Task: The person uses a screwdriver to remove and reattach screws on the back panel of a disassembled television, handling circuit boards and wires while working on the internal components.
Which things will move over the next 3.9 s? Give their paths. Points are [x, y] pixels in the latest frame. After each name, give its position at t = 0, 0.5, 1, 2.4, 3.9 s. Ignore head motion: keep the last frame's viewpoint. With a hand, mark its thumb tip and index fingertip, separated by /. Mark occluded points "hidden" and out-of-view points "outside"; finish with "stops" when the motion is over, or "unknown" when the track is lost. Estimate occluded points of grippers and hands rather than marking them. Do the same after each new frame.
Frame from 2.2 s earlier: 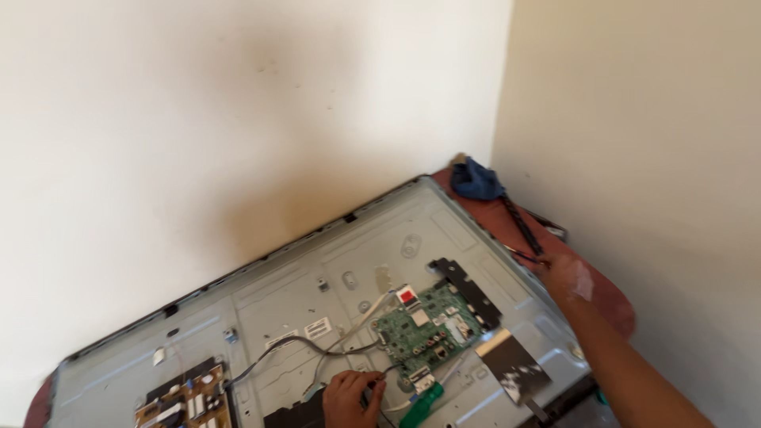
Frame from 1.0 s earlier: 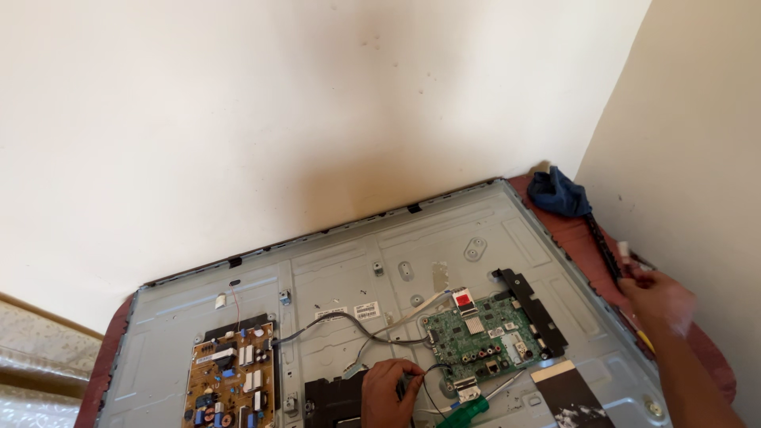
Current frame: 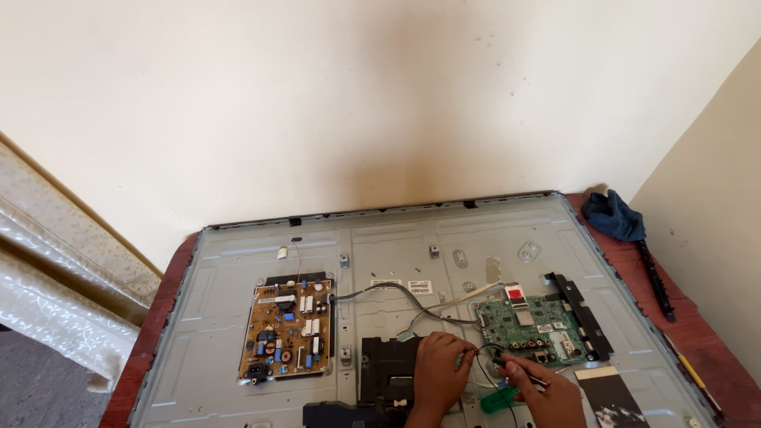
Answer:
thin red brush with white tips: [523, 376] [523, 379] [500, 369] [494, 397] [498, 379]
thin black cable: [478, 352] [476, 354] [476, 355] [482, 370] [468, 369]
left hand: [473, 352]/[473, 353] [476, 358]/[470, 357] [477, 374]/[461, 362] [472, 370]/[468, 371] [461, 376]/[466, 389]
right hand: [512, 362]/[508, 358] [517, 376]/[514, 368] [513, 385]/[502, 360] [496, 387]/[493, 401] [504, 389]/[489, 372]

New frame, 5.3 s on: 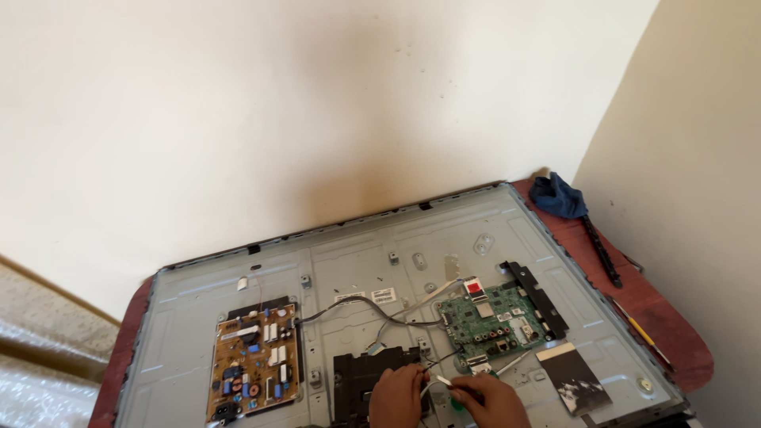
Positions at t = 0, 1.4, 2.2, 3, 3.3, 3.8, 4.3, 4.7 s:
thin red brush with white tips: [459, 389] hidden [448, 387] [451, 395] [450, 393] [460, 364] [464, 362] [523, 361]
thin black cable: [427, 369] [430, 374] [435, 367] [434, 378] [432, 378] [434, 379] [439, 379] [438, 365]
left hand: [418, 374]/[421, 382] [422, 385]/[426, 395] [429, 375]/[432, 376] [423, 386]/[426, 392] [424, 386]/[426, 395] [427, 386]/[433, 395] [426, 394]/[429, 409] [429, 376]/[428, 338]
right hand: [454, 387]/[452, 382] [463, 394]/[456, 379] [454, 379]/[453, 386] [459, 394]/[444, 395] [451, 394]/[441, 396] [471, 385]/[455, 368] [469, 368]/[468, 366] [509, 358]/[510, 353]

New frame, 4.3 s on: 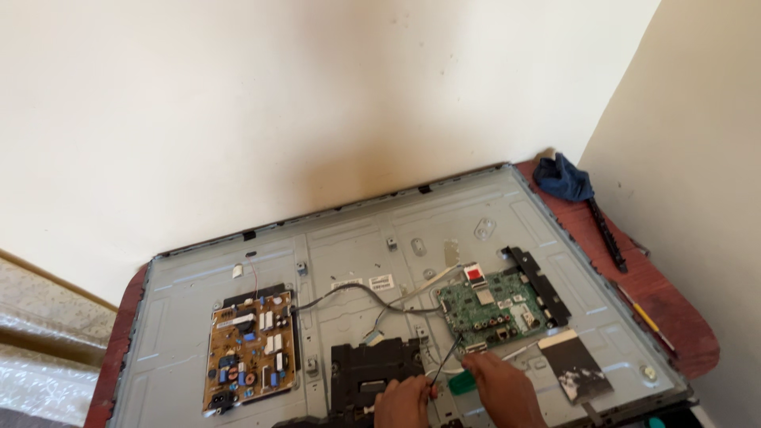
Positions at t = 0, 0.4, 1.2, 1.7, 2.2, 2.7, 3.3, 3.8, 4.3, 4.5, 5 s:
thin red brush with white tips: [464, 355] [524, 353] [473, 289] [476, 281] [479, 282] stops
thin black cable: [438, 372] [440, 347] stops
left hand: [425, 387]/[428, 403] [427, 370]/[426, 332] [472, 331]/[454, 351] [465, 338]/[454, 354] [462, 341]/[448, 353] [451, 338]/[443, 346] [458, 344]/[448, 333] stops
right hand: [469, 362]/[467, 359] [510, 351]/[511, 345] [469, 290]/[473, 289] [471, 282]/[475, 278] [473, 283]/[478, 279] [474, 284]/[479, 279] stops

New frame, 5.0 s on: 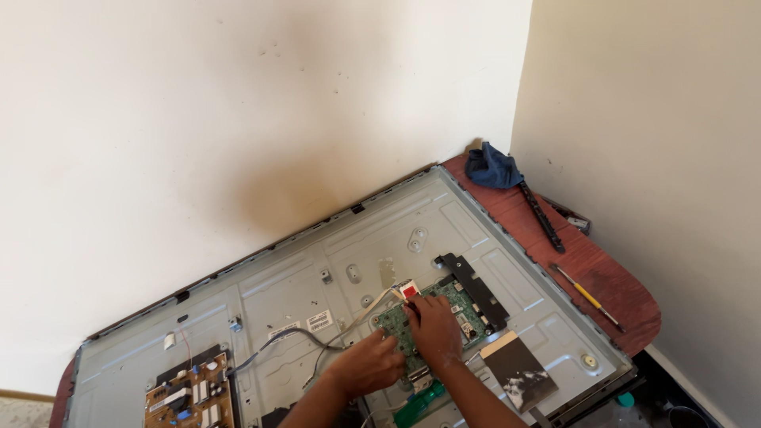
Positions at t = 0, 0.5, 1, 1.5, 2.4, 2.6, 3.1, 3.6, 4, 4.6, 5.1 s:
thin red brush with white tips: [411, 307] [411, 303] [450, 312] [491, 321] [431, 401] [430, 399] [434, 400] [421, 380] [427, 381] [563, 268] [537, 248]
left hand: [392, 372]/[383, 370] [389, 368]/[391, 365] [388, 380]/[386, 358] [384, 399]/[375, 363] [378, 412]/[369, 378] [378, 411]/[368, 379] [378, 415]/[369, 381] [375, 412]/[368, 382] [376, 413]/[370, 383] [385, 412]/[377, 379] [386, 406]/[379, 375]
right hand: [405, 308]/[412, 300] [405, 306]/[411, 302] [468, 284]/[459, 277] [490, 327]/[484, 321] [420, 405]/[410, 382] [424, 408]/[411, 384] [432, 411]/[427, 385] [445, 402]/[425, 373] [433, 394]/[422, 374] [566, 276]/[571, 264] [541, 253]/[536, 244]

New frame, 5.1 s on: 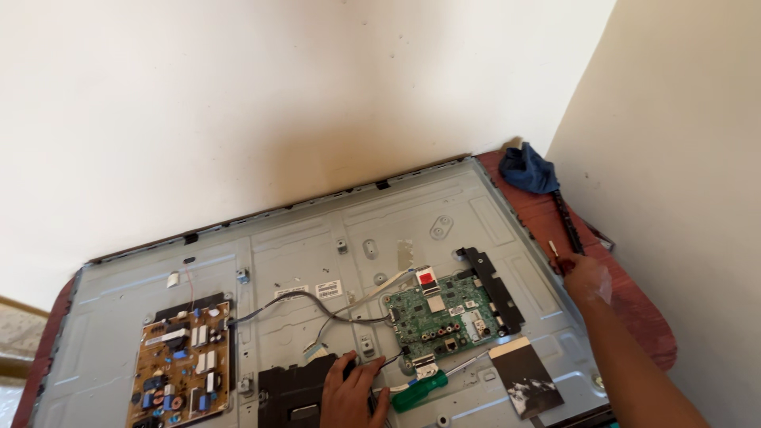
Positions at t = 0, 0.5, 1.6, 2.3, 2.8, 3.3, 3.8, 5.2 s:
green-handled screwdriver: [436, 382] [436, 382] [483, 370] [441, 409] [435, 408] [437, 407] [432, 406] [430, 413]
thin red brush with white tips: [560, 263] [558, 281] stops
left hand: [385, 388]/[381, 356] [375, 392]/[374, 355] outside outside outside outside outside outside
right hand: [563, 268]/[560, 259] [448, 376]/[436, 361] [477, 422]/[474, 383] outside/[426, 418] outside/[419, 416] outside/[422, 412] outside/[421, 405] outside

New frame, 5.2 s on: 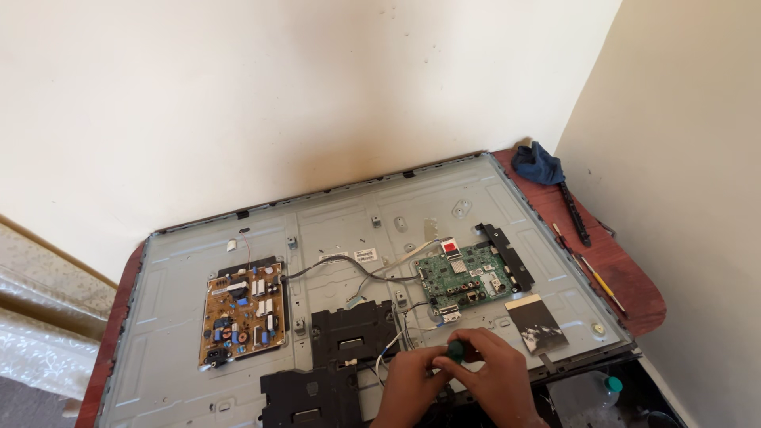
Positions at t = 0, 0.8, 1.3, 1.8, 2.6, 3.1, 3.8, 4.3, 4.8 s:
right hand: [439, 361]/[453, 332] [457, 363]/[446, 331] [454, 363]/[444, 331] [454, 365]/[445, 336] [456, 365]/[448, 345] [459, 362]/[444, 343] [463, 362]/[449, 343] [456, 360]/[448, 343] [459, 367]/[445, 349]

